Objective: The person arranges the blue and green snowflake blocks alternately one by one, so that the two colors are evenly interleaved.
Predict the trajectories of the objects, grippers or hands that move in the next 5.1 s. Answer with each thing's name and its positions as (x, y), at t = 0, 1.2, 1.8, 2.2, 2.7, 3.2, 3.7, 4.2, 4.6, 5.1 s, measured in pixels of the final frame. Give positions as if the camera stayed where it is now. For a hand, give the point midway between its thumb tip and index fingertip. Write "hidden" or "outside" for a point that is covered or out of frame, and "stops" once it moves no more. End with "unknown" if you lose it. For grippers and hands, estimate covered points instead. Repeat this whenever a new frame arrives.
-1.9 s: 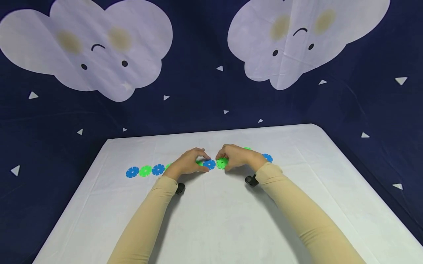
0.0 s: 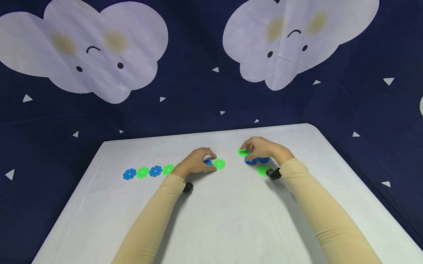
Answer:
blue snowflake block: (251, 161) (250, 160) (249, 159) (247, 160) (248, 160) (238, 159) (233, 160) (232, 162) stops
right hand: (244, 155) (250, 162) (249, 161) (248, 162) (248, 162) (238, 160) (232, 161) stops

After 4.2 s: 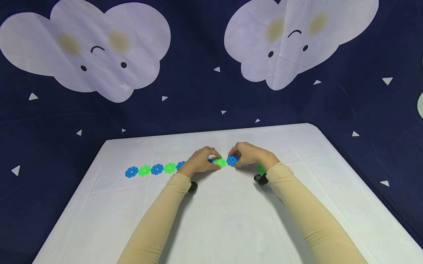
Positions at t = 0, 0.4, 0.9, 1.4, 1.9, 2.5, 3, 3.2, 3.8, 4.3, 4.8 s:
right hand: (232, 162) (232, 163) (232, 161) (241, 149) (245, 150) (245, 152) (244, 151) (244, 151) (244, 150) (246, 152) (248, 153)

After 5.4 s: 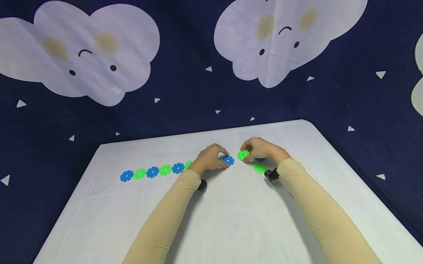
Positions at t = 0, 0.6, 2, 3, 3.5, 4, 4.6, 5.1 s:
left hand: (230, 162) (230, 162) (231, 161) (241, 159) stops
right hand: (243, 157) (240, 160) (249, 152) (261, 156) stops

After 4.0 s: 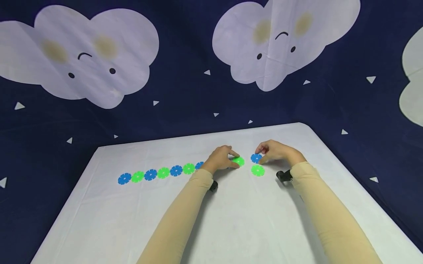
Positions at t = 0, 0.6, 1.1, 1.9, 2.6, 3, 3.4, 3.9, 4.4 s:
right hand: (259, 159) (257, 158) (257, 159) (250, 159) (251, 160) (254, 159) (259, 169) stops

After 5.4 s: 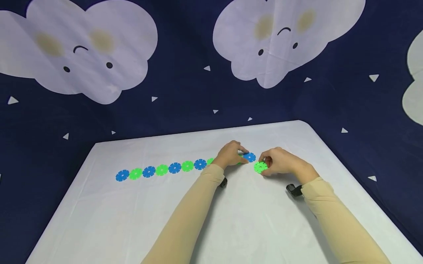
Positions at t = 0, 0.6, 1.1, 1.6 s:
green snowflake block: (260, 167) (267, 158) (264, 155) (262, 155)
right hand: (262, 170) (268, 160) (265, 157) (262, 156)

